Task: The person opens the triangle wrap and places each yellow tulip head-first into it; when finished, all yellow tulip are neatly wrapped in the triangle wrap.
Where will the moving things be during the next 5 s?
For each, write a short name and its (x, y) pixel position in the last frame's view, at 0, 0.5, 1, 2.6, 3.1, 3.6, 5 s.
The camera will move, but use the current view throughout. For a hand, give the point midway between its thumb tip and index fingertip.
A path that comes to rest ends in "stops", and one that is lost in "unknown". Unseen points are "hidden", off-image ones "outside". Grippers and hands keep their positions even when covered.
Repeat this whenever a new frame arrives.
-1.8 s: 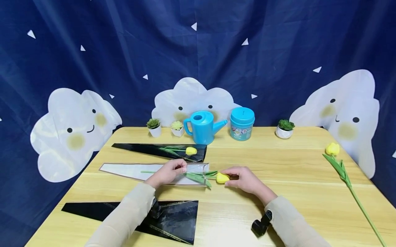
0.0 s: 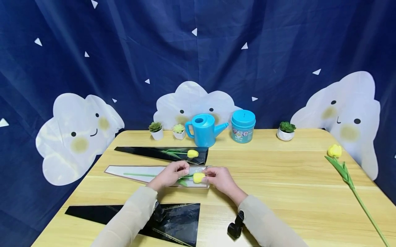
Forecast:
yellow tulip with green stem: (165, 176) (160, 177) (152, 174) stops
yellow tulip with green stem: (353, 188) (353, 188) (353, 188) (353, 188) (350, 188) (348, 188) (291, 164)
black triangular flower wrap: (152, 220) (152, 220) (152, 220) (150, 213) (151, 208) (150, 206) (152, 200)
left hand: (186, 173) (187, 173) (184, 173) (169, 220) (168, 215) (168, 208) (173, 203)

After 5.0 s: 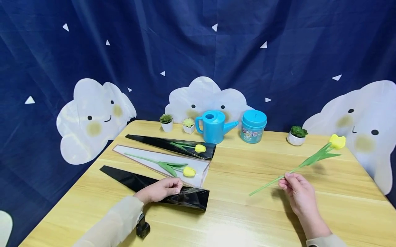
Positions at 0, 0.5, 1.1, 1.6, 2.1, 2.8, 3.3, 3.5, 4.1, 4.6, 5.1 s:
yellow tulip with green stem: (299, 167) (272, 171) (251, 181) (235, 185) (227, 192) (227, 192) (226, 193) (225, 193) (215, 197) (205, 192) (201, 193)
left hand: (177, 193) (179, 191) (180, 190) (182, 190) (182, 190) (182, 191) (182, 191) (183, 191) (182, 189) stops
right hand: (286, 177) (256, 181) (229, 188) (215, 194) (214, 197) (238, 185) (239, 193) (239, 194) (229, 196) (220, 194) (220, 191)

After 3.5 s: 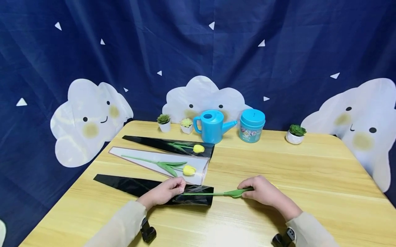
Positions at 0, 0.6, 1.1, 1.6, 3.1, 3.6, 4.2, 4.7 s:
yellow tulip with green stem: (225, 193) (214, 198) (204, 193) (200, 194) (197, 190) (190, 191) stops
right hand: (239, 194) (228, 196) (219, 195) (220, 192) (226, 200) (216, 198) (224, 200) (225, 198)

